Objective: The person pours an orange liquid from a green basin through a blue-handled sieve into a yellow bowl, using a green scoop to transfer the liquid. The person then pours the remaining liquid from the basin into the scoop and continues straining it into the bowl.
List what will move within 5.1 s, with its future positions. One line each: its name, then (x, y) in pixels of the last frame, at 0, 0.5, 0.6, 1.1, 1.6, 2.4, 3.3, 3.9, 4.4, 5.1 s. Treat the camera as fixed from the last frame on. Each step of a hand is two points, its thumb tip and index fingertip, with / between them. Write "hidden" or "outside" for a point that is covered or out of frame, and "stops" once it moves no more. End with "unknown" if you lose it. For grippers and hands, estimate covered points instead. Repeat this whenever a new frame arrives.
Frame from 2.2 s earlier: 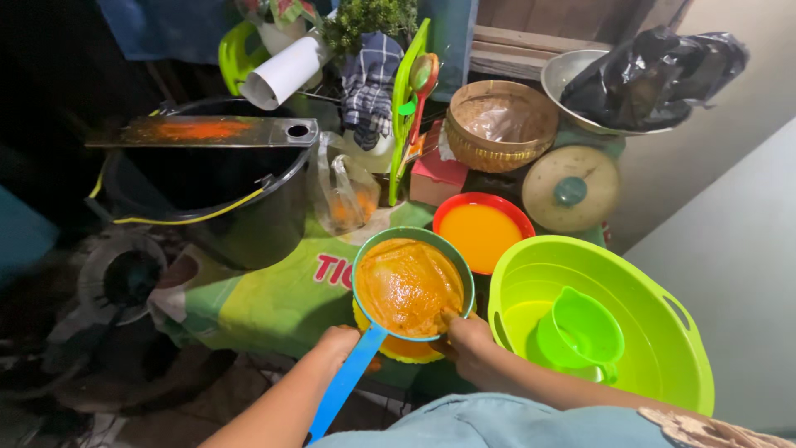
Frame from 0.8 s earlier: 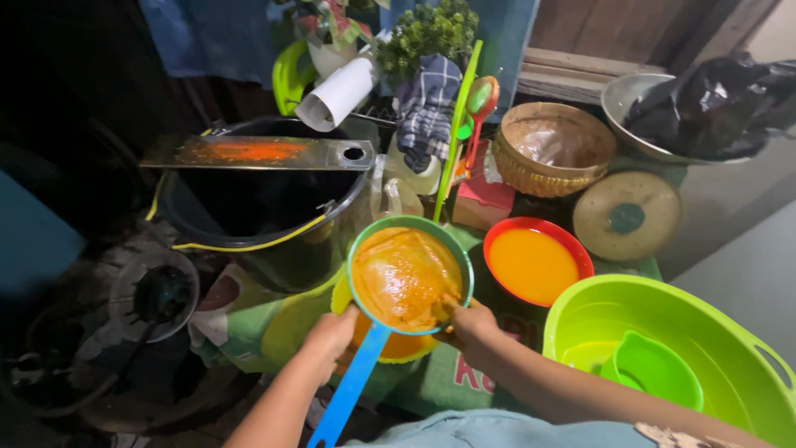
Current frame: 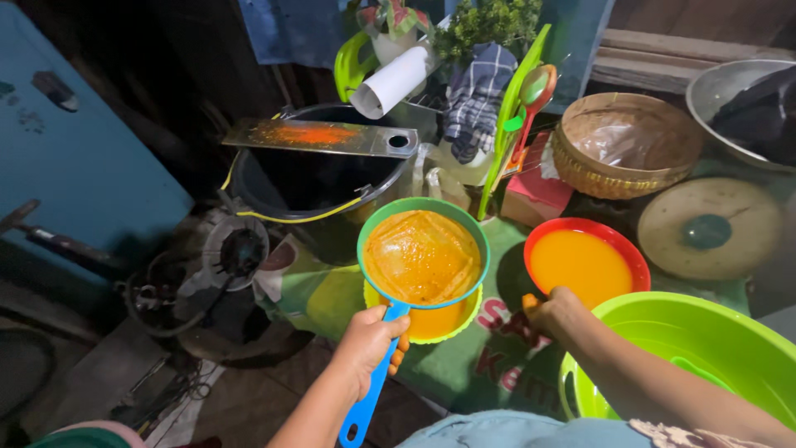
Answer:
blue-handled sieve: (423, 254) (423, 255) (424, 256) (425, 261) (426, 263) (424, 266) (429, 267) (449, 268) (446, 266) (450, 259)
red bowl: (586, 266) (586, 269) (586, 268) (580, 269) (555, 269) (535, 264) (526, 260) stops
large lime-green basin: (690, 380) (690, 380) (690, 380) (690, 380) (690, 380) (690, 380) (690, 380) (692, 420) (633, 389) (625, 385)
green scoop cup: (694, 380) (694, 380) (694, 380) (694, 380) (694, 380) (694, 380) (694, 380) (694, 380) (694, 380) (605, 389)
left hand: (406, 320)/(405, 327) (407, 320)/(406, 328) (407, 321)/(406, 328) (409, 325)/(408, 334) (410, 326)/(409, 335) (408, 330)/(407, 340) (412, 332)/(411, 340) (430, 334)/(426, 347) (429, 333)/(425, 346) (432, 328)/(428, 340)
right hand: (550, 290)/(542, 290) (549, 297)/(543, 298) (548, 296)/(543, 297) (543, 296)/(538, 299) (527, 294)/(523, 299) (511, 294)/(505, 296) (538, 303)/(551, 303) (519, 375)/(552, 355) (519, 355)/(540, 328) (601, 416)/(612, 434)

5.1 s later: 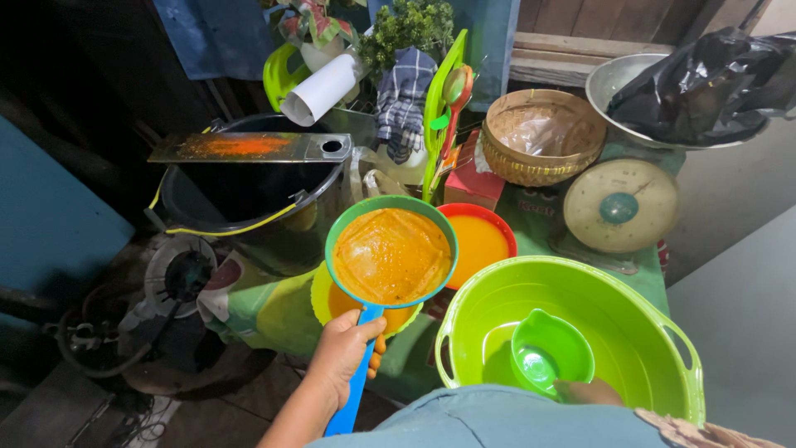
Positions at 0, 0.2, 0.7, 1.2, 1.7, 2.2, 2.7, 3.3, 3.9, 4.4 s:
blue-handled sieve: (392, 253) (397, 259) (505, 324) (508, 331) (521, 336) (526, 332) (525, 329) stops
green scoop cup: (551, 355) (550, 348) (634, 256) (552, 216) (476, 223) (521, 216) (519, 224) (482, 209) (462, 222) (455, 232)
left hand: (381, 321)/(379, 333) (387, 327)/(385, 338) (460, 387)/(448, 377) (458, 381)/(450, 378) (462, 386)/(452, 381) stops
right hand: (557, 383)/(568, 399) (571, 367)/(571, 381) (661, 280)/(649, 286) (569, 244)/(567, 227) (497, 236)/(504, 204) (551, 233)/(551, 218) (551, 244)/(550, 228) (514, 226)/(520, 197) (492, 244)/(484, 220) (487, 246)/(492, 223)

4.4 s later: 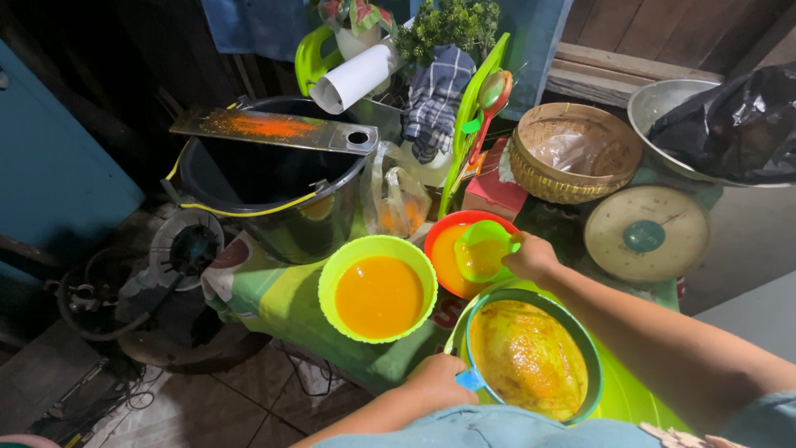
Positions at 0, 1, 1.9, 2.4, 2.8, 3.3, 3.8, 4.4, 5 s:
blue-handled sieve: (531, 355) (553, 359) (560, 362) (562, 360) (565, 359) (569, 359) (569, 368) (578, 365) (586, 356)
green scoop cup: (485, 250) (617, 287) (659, 350) (662, 347) (668, 345) (670, 350) (666, 359) (659, 353) (661, 344)
left hand: (469, 399)/(457, 392) (492, 409)/(479, 395) (494, 413)/(482, 397) (496, 411)/(486, 394) (497, 409)/(484, 397) (499, 403)/(489, 396) (502, 405)/(494, 396) (518, 415)/(509, 406) (533, 416)/(522, 406)
right hand: (504, 262)/(511, 238) (688, 289)/(671, 267) (718, 345)/(703, 326) (719, 345)/(704, 320) (716, 346)/(709, 314) (718, 355)/(715, 318) (718, 370)/(719, 327) (700, 359)/(702, 316) (701, 361)/(696, 309)

